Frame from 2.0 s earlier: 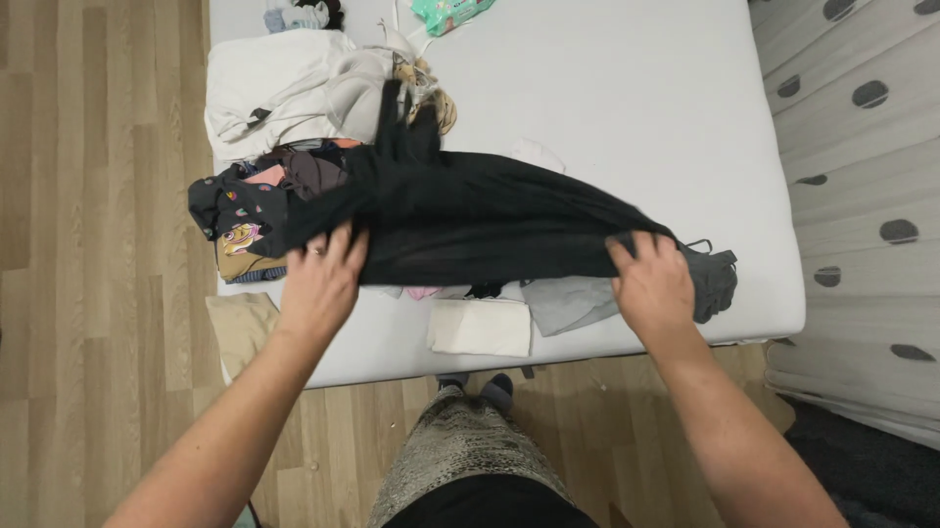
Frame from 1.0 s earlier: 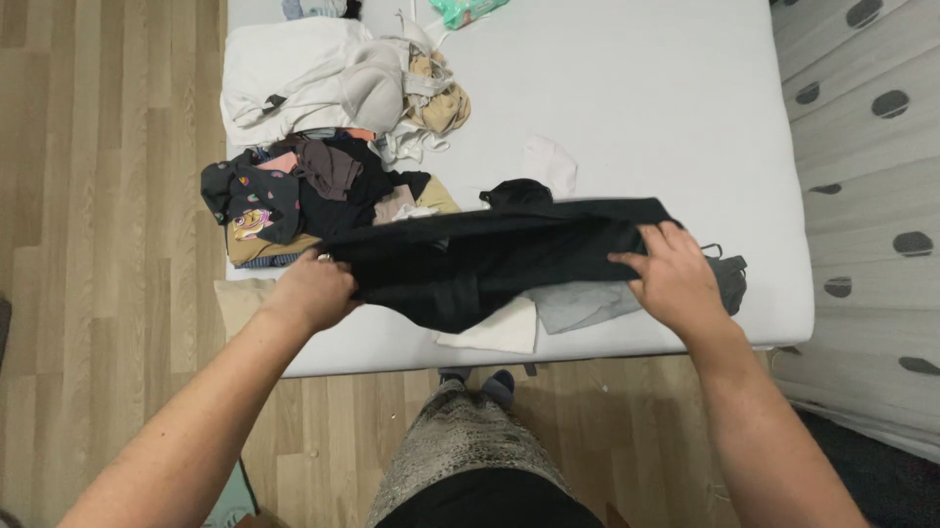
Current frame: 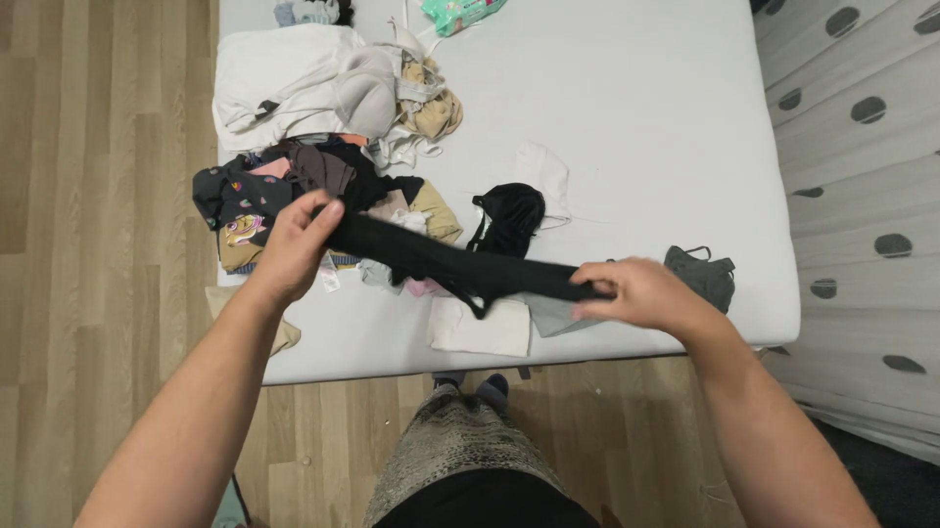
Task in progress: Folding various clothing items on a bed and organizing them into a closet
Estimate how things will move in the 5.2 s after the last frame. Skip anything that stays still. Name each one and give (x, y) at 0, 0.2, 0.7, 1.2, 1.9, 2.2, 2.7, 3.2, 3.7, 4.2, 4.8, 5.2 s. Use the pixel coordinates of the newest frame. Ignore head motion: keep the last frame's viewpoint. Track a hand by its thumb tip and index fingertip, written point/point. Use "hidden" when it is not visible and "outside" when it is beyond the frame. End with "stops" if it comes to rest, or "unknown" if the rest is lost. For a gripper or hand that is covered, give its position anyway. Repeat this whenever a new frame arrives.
black camisole: (463, 268) (465, 244) (490, 238) (487, 265) (477, 254) (476, 265) (465, 303) (390, 329) (352, 365) (160, 361) (378, 350) (344, 328)
left hand: (337, 203)/(339, 216) (345, 200)/(339, 216) (308, 240)/(311, 241) (327, 261)/(322, 262) (322, 268)/(298, 244) (285, 280)/(260, 278) (307, 285)/(305, 298) (404, 347)/(398, 343) (318, 396)/(313, 368) (123, 425)/(103, 395) (409, 420)/(408, 408) (362, 381)/(356, 372)
right hand: (585, 308)/(574, 285) (619, 247)/(604, 245) (701, 233)/(692, 247) (672, 257)/(674, 250) (740, 213)/(715, 220) (705, 234)/(704, 235) (634, 217)/(635, 218) (427, 373)/(424, 350) (374, 353)/(360, 343) (245, 296)/(207, 286) (447, 345)/(434, 352) (370, 304)/(362, 308)

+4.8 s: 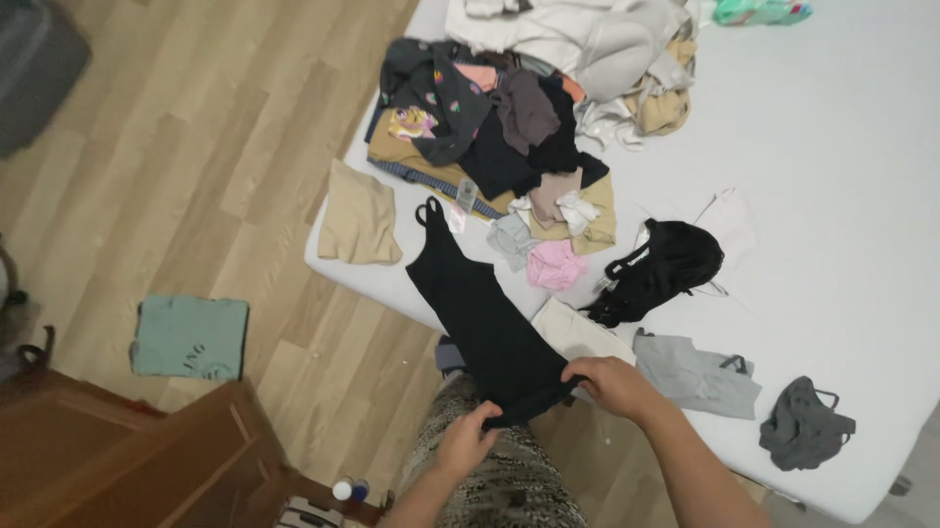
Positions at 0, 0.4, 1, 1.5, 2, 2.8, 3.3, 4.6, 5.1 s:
black camisole: (499, 340) (467, 292) (446, 259) (446, 270) (463, 295) (463, 308) (489, 312) (600, 350) (596, 344)
left hand: (497, 429)/(501, 416) (453, 351)/(449, 337) (450, 319)/(438, 323) (441, 324)/(432, 320) (428, 286)/(427, 290) (442, 325)/(425, 327) (482, 300)/(463, 305) (585, 347)/(583, 334) (575, 328)/(576, 305)
right hand: (582, 382)/(564, 381) (518, 291)/(504, 289) (493, 292)/(507, 277) (489, 299)/(496, 290) (484, 267)/(490, 275) (490, 317)/(510, 300) (508, 317)/(517, 309) (616, 366)/(643, 357) (604, 341)/(611, 321)

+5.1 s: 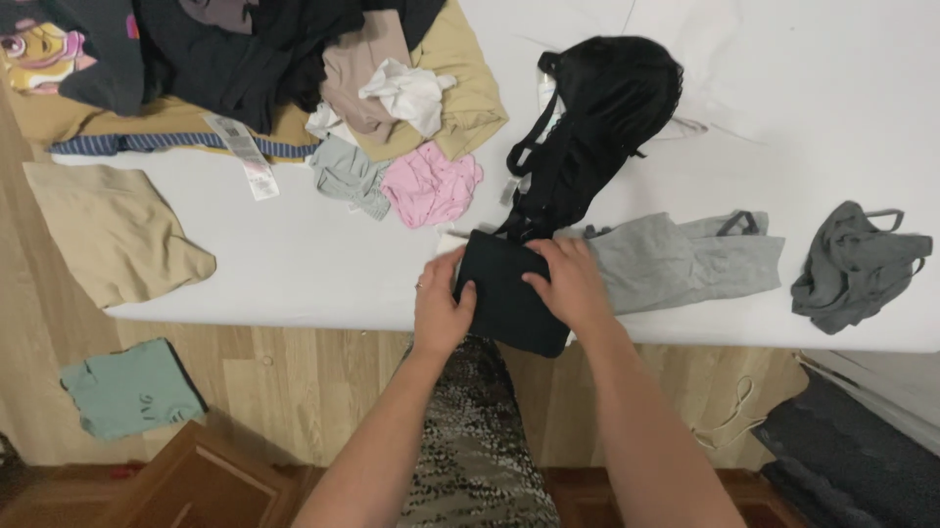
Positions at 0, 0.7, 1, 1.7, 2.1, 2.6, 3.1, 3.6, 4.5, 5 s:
black camisole: (511, 293) (505, 287) (505, 289) (520, 300) (516, 292) (512, 282) (514, 289) (510, 340) outside outside
folded white top: (448, 246) (448, 246) (448, 246) (448, 246) (448, 246) (448, 246) (456, 259) (452, 321) outside outside
left hand: (468, 285)/(461, 249) (478, 288)/(458, 278) (457, 284)/(452, 276) (483, 281)/(457, 273) (475, 282)/(455, 275) (495, 293)/(486, 252) (498, 284)/(456, 264) (482, 321)/(432, 308) outside outside
right hand: (527, 279)/(530, 246) (500, 351)/(488, 337) (506, 328)/(519, 313) (538, 320)/(566, 321) (542, 303)/(562, 298) (512, 301)/(543, 267) (526, 300)/(577, 285) (544, 354)/(558, 333) outside outside

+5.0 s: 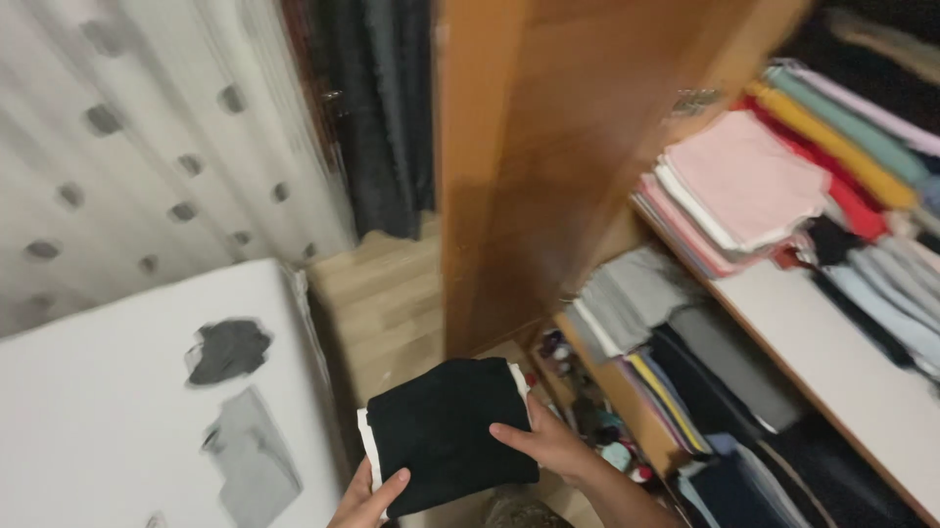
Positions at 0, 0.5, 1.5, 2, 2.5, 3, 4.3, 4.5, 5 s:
black camisole: (448, 433) (706, 259) (771, 159) (790, 139) (790, 139) (790, 139) hidden hidden hidden
folded white top: (369, 444) (629, 212) (720, 104) (709, 112) (709, 112) (709, 112) hidden hidden hidden
left hand: (404, 466)/(396, 440) (622, 244)/(616, 236) (717, 126)/(675, 153) (762, 152)/(767, 124) (758, 133)/(753, 114) (752, 130)/(754, 114) outside/(399, 515) outside outside
right hand: (495, 419)/(514, 383) (752, 288)/(766, 266) (831, 158)/(846, 195) (822, 191)/(828, 170) (777, 157)/(779, 120) (775, 155)/(775, 123) (472, 440)/(447, 430) (435, 489)/(409, 481) outside

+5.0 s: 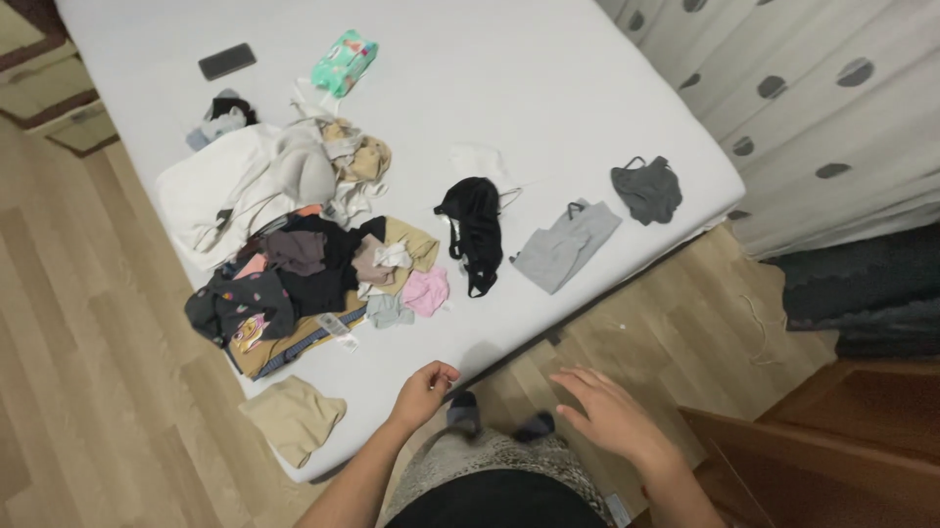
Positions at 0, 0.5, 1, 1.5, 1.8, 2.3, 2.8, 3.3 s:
light gray camisole: (567, 246) (567, 246) (567, 246) (567, 246) (572, 241) (555, 213) (486, 286) (451, 323)
left hand: (442, 380)/(456, 378) (405, 371)/(417, 374) (453, 394)/(465, 400) (479, 430)/(488, 430) (493, 443)/(503, 439) (475, 363)/(485, 357) (491, 298)/(487, 288) (417, 330)/(410, 338)
right hand: (558, 408)/(551, 377) (524, 340)/(512, 323) (539, 283)/(533, 286) (557, 252)/(556, 241) (552, 246)/(561, 246) (517, 268)/(522, 271) (502, 302)/(499, 290) (484, 307)/(473, 304)

